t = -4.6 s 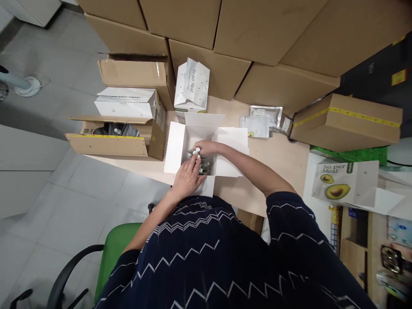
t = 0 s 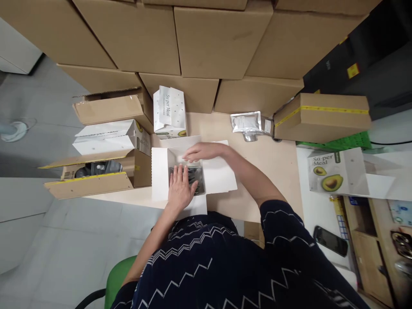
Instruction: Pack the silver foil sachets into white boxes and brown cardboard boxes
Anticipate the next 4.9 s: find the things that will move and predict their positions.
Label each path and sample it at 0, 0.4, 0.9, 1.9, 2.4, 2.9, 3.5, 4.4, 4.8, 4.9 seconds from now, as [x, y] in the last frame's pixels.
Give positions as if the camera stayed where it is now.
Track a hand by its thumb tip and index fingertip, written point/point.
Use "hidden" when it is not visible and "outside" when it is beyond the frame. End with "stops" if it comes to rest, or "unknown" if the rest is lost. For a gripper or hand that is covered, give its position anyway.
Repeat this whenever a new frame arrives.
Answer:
silver foil sachet: [246, 122] [245, 121] [243, 124] [186, 167] stops
silver foil pouch with white cap: [250, 136] [250, 136] [250, 136] [250, 136] [250, 136] [250, 136] [247, 128] [242, 145] [243, 158] [245, 159]
right hand: [188, 158]/[185, 161] [244, 123]/[253, 121] [245, 124]/[245, 123] [187, 168]/[186, 169] [177, 160]/[182, 166] [186, 168]/[187, 170] [247, 123]/[255, 119] [237, 147]/[249, 137] [232, 168]/[233, 158] [237, 171]/[236, 162]

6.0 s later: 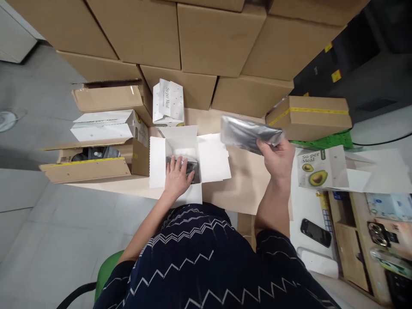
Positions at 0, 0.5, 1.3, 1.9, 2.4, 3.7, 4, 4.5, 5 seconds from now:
silver foil pouch with white cap: [251, 136] [182, 156] [183, 156] [184, 156] [184, 156] hidden hidden hidden hidden
silver foil sachet with white label: [239, 130] [239, 130] [239, 130] [241, 130] [237, 140] hidden [260, 134] [175, 148] [179, 149]
right hand: [257, 142]/[256, 137] [183, 150]/[181, 153] unknown

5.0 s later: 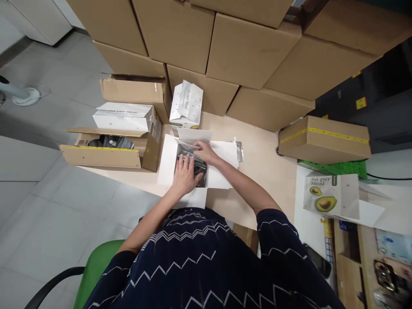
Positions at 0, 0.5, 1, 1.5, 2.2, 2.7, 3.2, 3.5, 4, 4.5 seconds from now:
silver foil pouch with white cap: [239, 151] [239, 151] [239, 151] [239, 151] [243, 158] [246, 163] [240, 175] [238, 174] [266, 155] [191, 151]
right hand: [195, 151]/[193, 149] [193, 159]/[189, 153] [196, 162]/[191, 159] [196, 162]/[190, 160] unknown

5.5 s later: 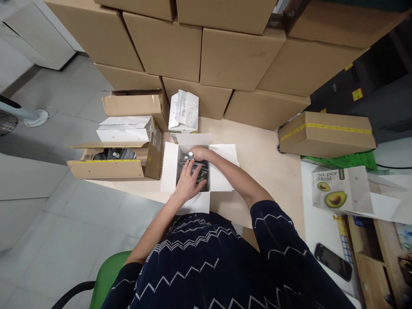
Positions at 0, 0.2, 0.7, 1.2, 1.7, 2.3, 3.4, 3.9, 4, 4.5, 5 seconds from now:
white Super Meal box: [194, 167] [194, 167] [195, 170] [208, 170] [206, 170] [207, 169] [207, 173] [208, 169] stops
left hand: [204, 179]/[201, 165] [199, 185]/[201, 174] [189, 204]/[185, 201] [172, 171]/[168, 163] [170, 176]/[176, 164] [197, 180]/[200, 179] [182, 172]/[191, 164] [192, 178]/[190, 164] [191, 171]/[184, 156] [190, 169]/[193, 161] [190, 187]/[191, 162]
right hand: [195, 159]/[193, 160] [202, 148]/[197, 147] [211, 148]/[213, 150] [236, 172]/[232, 168] [239, 175]/[235, 166] [225, 175]/[219, 171] [232, 168]/[223, 159] [228, 175]/[223, 161] [227, 171]/[225, 158] [224, 168]/[223, 161] [226, 163]/[223, 158]

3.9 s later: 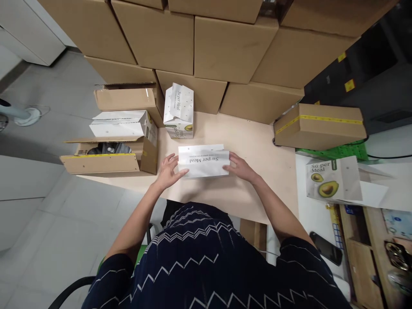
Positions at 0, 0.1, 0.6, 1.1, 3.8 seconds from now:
left hand: [187, 171]/[186, 158] [187, 164]/[179, 150] [186, 163]/[189, 155] [186, 181]/[186, 156] [229, 180]/[228, 152]
right hand: [223, 167]/[218, 154] [222, 164]/[220, 151] [220, 161]/[218, 154] [221, 156]/[218, 151] unknown

